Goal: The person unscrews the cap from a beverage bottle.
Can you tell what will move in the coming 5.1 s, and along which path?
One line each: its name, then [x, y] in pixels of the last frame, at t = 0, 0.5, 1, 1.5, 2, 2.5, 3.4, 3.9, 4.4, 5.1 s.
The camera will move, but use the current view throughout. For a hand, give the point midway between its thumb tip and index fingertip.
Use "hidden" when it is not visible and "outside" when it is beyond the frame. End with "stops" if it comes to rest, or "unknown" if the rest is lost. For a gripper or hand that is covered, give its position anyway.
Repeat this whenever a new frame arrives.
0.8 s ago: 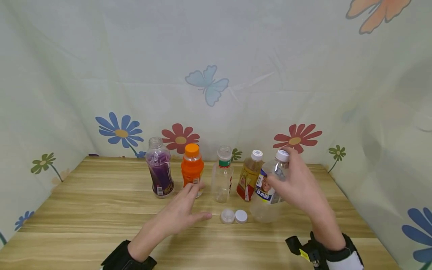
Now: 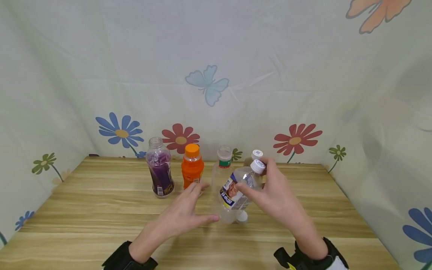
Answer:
clear plastic bottle with portrait label: [237, 193] [223, 191] [217, 191] [214, 191] [215, 191] [216, 192] [214, 196] stops
white bottle cap with printed top: [258, 166] [249, 172] [244, 175] [241, 176] [242, 178] [241, 179] [239, 190] [238, 191] [238, 191] hidden
right hand: [249, 171] [239, 177] [234, 179] [238, 175] [240, 177] [239, 179] [245, 186] stops

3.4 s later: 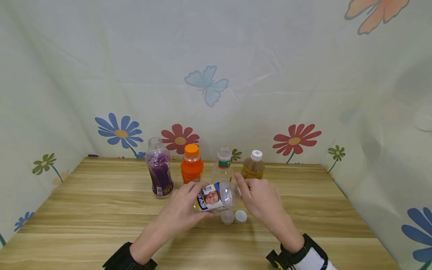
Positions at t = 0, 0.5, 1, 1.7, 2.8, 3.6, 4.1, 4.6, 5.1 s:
white bottle cap with printed top: [238, 191] [238, 191] [237, 191] hidden [235, 182] stops
left hand: [215, 198] [214, 197] [213, 195] [213, 197] [209, 192] stops
right hand: [244, 186] [244, 186] [243, 186] [242, 186] [236, 179] [235, 180] [234, 182] [234, 183] [236, 177]

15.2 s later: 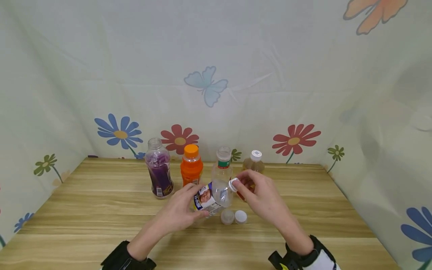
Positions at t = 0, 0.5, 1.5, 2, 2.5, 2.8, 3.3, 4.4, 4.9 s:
white bottle cap with printed top: [234, 184] [235, 184] [234, 183] [235, 184] [236, 185] [236, 185] [238, 184] [249, 190] [250, 204]
right hand: [236, 180] [237, 182] [238, 177] [237, 182] [237, 183] [237, 183] [237, 185] [250, 189] [251, 204]

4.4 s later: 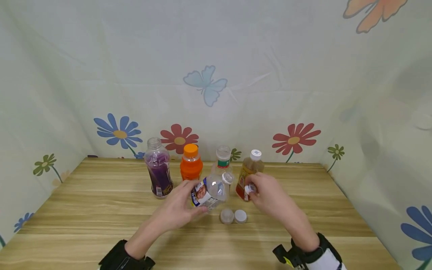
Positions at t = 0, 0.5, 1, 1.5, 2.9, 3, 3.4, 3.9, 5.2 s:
clear plastic bottle with portrait label: [208, 192] [208, 191] [208, 191] [208, 191] [215, 192] [215, 193] [219, 194] [237, 197] [282, 176]
white bottle cap with printed top: [248, 190] [250, 204] [252, 212] [249, 216] stops
left hand: [209, 194] [209, 194] [209, 193] [209, 193] [215, 196] [216, 196] [218, 196] [208, 184] [197, 172]
right hand: [250, 189] [251, 203] [253, 209] [250, 213] [225, 185] [225, 186] [228, 186] [242, 184] [286, 164]

